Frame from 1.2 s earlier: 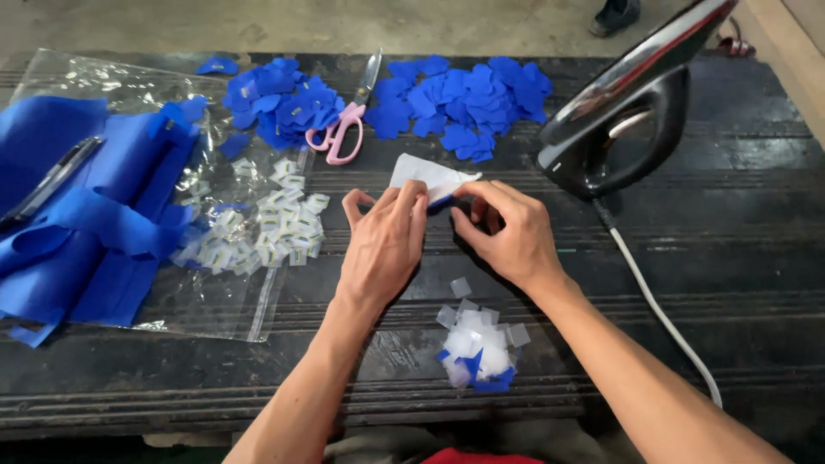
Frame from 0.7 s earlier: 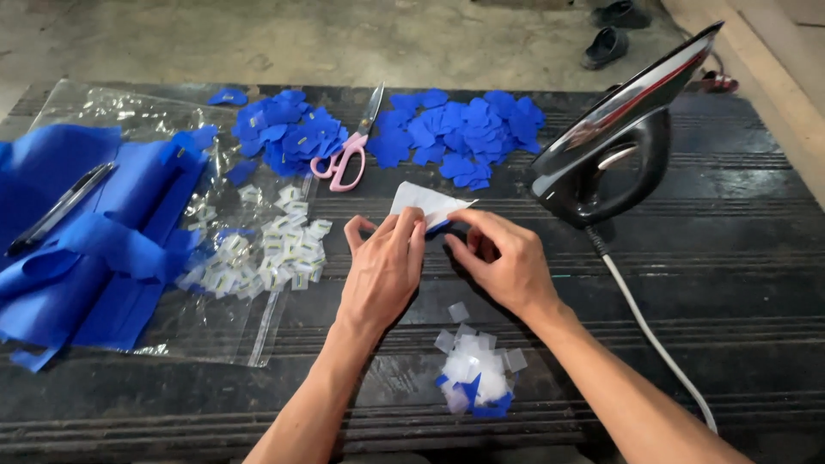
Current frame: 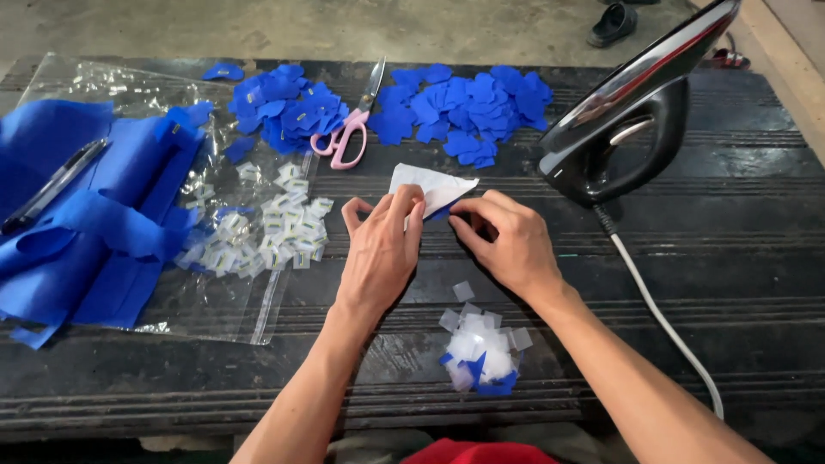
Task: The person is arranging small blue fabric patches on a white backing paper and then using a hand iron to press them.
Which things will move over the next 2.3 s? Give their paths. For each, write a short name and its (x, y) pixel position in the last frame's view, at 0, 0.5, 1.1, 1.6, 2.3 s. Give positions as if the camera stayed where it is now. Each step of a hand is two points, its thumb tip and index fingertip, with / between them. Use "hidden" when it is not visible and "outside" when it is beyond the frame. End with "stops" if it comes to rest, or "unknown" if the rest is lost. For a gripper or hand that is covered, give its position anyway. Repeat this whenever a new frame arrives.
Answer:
white backing paper: (429, 188) (430, 191) (399, 170) (392, 168) (383, 158)
left hand: (423, 206)/(424, 205) (416, 203)/(414, 201) (398, 197)/(397, 192) (426, 208)/(402, 186) (424, 210)/(421, 185)

